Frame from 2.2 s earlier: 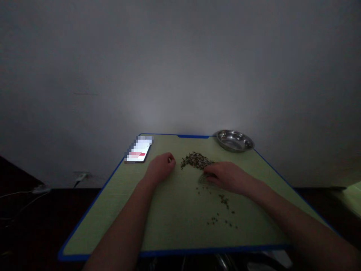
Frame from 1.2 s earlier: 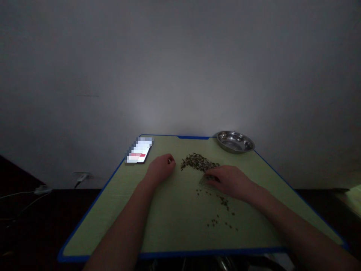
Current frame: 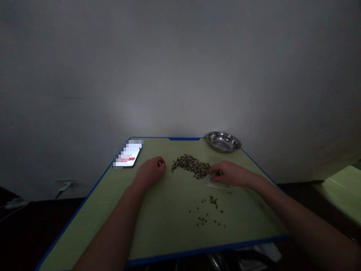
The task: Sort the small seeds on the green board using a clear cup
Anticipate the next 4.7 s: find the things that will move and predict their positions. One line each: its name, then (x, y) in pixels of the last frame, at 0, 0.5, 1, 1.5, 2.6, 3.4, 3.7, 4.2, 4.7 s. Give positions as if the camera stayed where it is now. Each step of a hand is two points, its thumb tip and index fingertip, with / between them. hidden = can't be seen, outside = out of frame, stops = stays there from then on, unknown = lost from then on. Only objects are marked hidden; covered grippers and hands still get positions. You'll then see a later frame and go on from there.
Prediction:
clear plastic semicircular scraper: (217, 182) (228, 192) (209, 201) (188, 205) (211, 213) (210, 231) (212, 233) (211, 235) (217, 225)
left hand: (163, 165)/(164, 166) (162, 159)/(161, 166) (162, 161)/(158, 169) (163, 161)/(158, 169) stops
right hand: (213, 180)/(211, 178) (223, 187)/(224, 187) (206, 196)/(204, 192) (189, 205)/(183, 199) (207, 210)/(205, 201) (204, 231)/(198, 219) (203, 237)/(198, 222) (205, 234)/(196, 226) (209, 220)/(203, 214)

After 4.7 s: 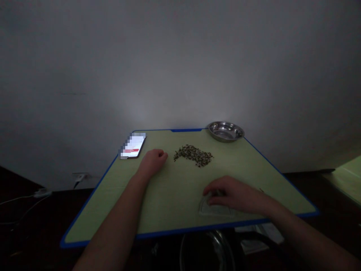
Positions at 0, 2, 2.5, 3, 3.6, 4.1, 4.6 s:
clear plastic semicircular scraper: (215, 206) hidden hidden hidden (206, 139) (197, 157) (201, 156)
left hand: (165, 154)/(161, 161) (164, 153)/(161, 161) (164, 153)/(161, 161) (165, 154)/(162, 162) (162, 147)/(158, 157) stops

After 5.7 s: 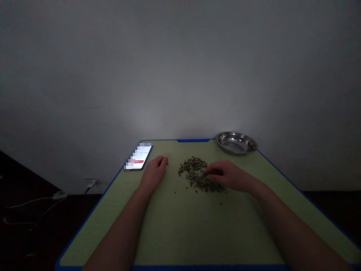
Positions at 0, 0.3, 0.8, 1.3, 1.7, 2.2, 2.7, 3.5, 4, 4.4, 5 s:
clear plastic semicircular scraper: (211, 179) (210, 182) (214, 168) (203, 181) (205, 172) (212, 188) (206, 179) (205, 179) (205, 182) (201, 181) (198, 176)
pile of small dark seeds: (199, 175) (197, 174) (200, 172) (193, 170) (194, 169) (194, 169) (193, 169) (193, 169) (193, 169) stops
right hand: (210, 178)/(205, 177) (207, 179)/(203, 180) (213, 163)/(206, 162) (201, 175)/(195, 174) (206, 170)/(200, 168) (212, 181)/(208, 183) (209, 175)/(208, 177) (205, 174)/(202, 175) (204, 177)/(201, 178) (200, 175)/(196, 176) (196, 171)/(192, 171)

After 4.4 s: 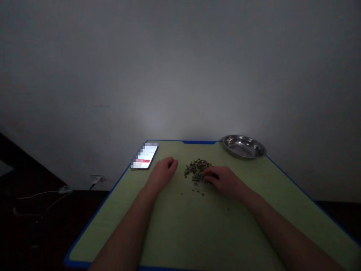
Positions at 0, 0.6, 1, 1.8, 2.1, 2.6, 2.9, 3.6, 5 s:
clear plastic semicircular scraper: (208, 183) (205, 178) (215, 167) (231, 161) (234, 162) (242, 173) (242, 190) (251, 196) (231, 191)
pile of small dark seeds: (198, 170) (197, 170) (203, 171) stops
right hand: (206, 177)/(202, 178) (203, 172)/(199, 172) (212, 162)/(209, 161) (234, 160)/(228, 155) (236, 161)/(231, 157) (242, 170)/(236, 168) (242, 183)/(236, 181) (249, 187)/(246, 189) (229, 184)/(227, 187)

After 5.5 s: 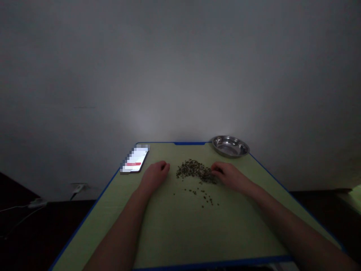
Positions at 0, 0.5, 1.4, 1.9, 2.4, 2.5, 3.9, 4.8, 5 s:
clear plastic semicircular scraper: (214, 178) (212, 181) (219, 188) (209, 181) (206, 178) (203, 176) (174, 190) (196, 200) (204, 192)
right hand: (214, 172)/(213, 174) (210, 176)/(210, 179) (218, 180)/(218, 183) (209, 175)/(209, 177) (206, 172)/(206, 174) (203, 171)/(203, 173) (176, 183)/(174, 184) (193, 191)/(191, 192) (200, 184)/(199, 187)

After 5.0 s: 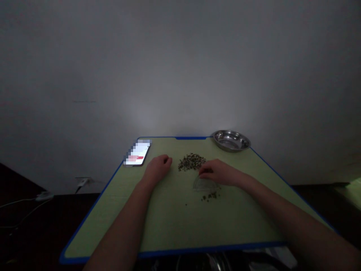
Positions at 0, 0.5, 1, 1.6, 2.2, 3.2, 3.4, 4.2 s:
clear plastic semicircular scraper: (205, 184) (227, 176) (212, 187) (181, 197) (202, 201) (212, 214) (211, 221) (211, 234)
right hand: (201, 177)/(200, 179) (222, 167)/(224, 172) (210, 178)/(209, 182) (178, 190)/(177, 191) (196, 194)/(193, 196) (208, 201)/(208, 204) (205, 209)/(206, 211) (202, 222)/(200, 224)

